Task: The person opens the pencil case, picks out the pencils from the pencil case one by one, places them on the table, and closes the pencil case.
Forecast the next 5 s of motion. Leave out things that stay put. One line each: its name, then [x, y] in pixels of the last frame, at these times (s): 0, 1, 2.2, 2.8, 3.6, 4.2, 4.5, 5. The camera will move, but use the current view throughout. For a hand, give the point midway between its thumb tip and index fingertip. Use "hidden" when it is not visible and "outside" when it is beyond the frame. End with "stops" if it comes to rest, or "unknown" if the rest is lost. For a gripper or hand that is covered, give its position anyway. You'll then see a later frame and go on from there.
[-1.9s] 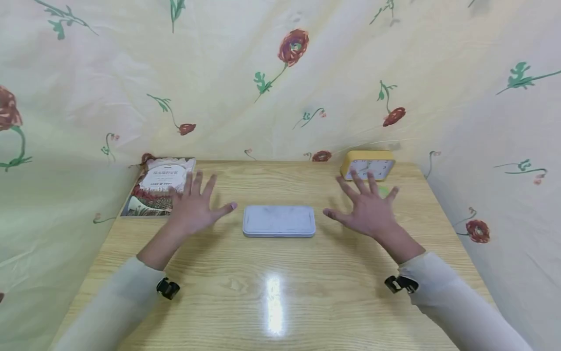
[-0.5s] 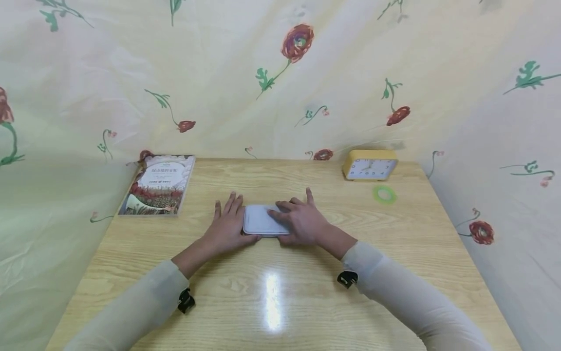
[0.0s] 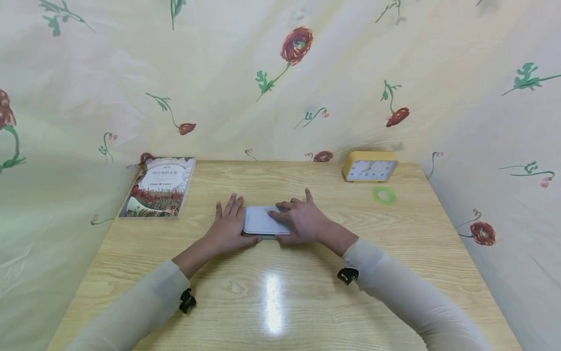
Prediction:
right hand: [281, 225] [295, 200] [302, 189] [296, 209] [295, 211] [289, 212] [279, 214] [275, 216]

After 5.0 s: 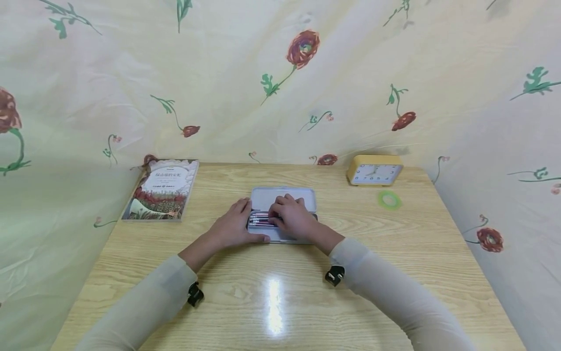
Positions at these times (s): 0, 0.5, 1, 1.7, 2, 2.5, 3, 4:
dark green striped pencil: hidden hidden [286, 213] [325, 211] [350, 209] [360, 213] stops
right hand: [278, 220] [278, 221] [283, 216] [321, 212] [345, 210] [355, 214] [354, 214] [332, 212]

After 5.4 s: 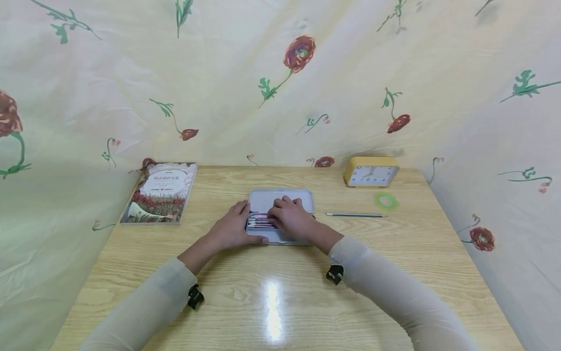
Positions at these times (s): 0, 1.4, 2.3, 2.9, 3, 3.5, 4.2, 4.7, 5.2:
red striped pencil: hidden [312, 211] [357, 217] stops
right hand: [278, 220] [310, 212] [355, 219] [355, 219] [355, 218] [349, 216] [282, 221] stops

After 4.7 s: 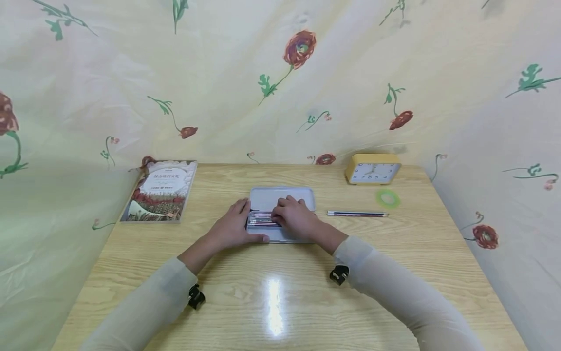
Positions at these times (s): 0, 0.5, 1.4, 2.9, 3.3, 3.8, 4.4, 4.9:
dark green striped pencil: hidden hidden hidden [337, 212] [357, 215] stops
right hand: [282, 220] [282, 221] [281, 221] [339, 214] [357, 218] [360, 219] [361, 220] [345, 216]

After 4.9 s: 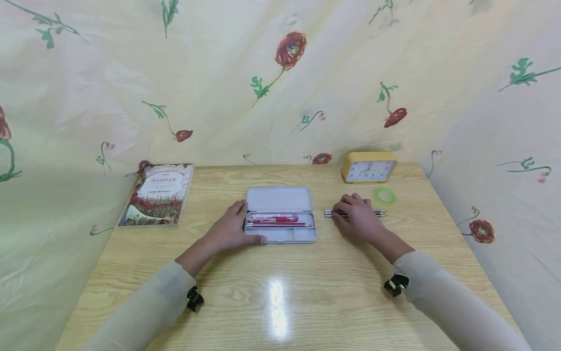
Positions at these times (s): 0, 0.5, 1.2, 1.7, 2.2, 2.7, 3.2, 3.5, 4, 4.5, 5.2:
red striped pencil: hidden hidden hidden hidden [277, 223] [291, 216] [332, 212] [349, 213] [355, 218] stops
right hand: [342, 215] [297, 221] [288, 227] [278, 225] [278, 226] [291, 219] [328, 214] [351, 215] [358, 218] [358, 218] [320, 224]

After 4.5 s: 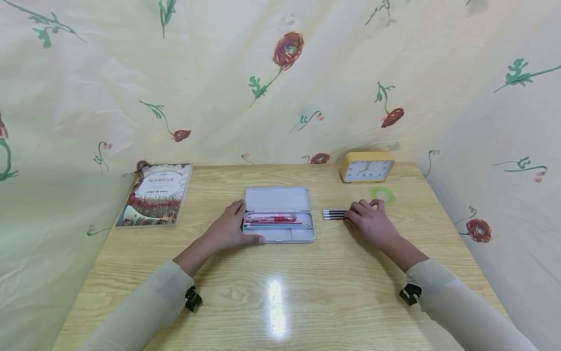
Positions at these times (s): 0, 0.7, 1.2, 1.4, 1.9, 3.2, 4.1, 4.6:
dark striped pencil: hidden hidden hidden hidden [276, 225] [302, 218] [355, 220] [355, 221]
right hand: [356, 218] [318, 224] [302, 225] [298, 226] [277, 227] [301, 220] [356, 222] [355, 221]

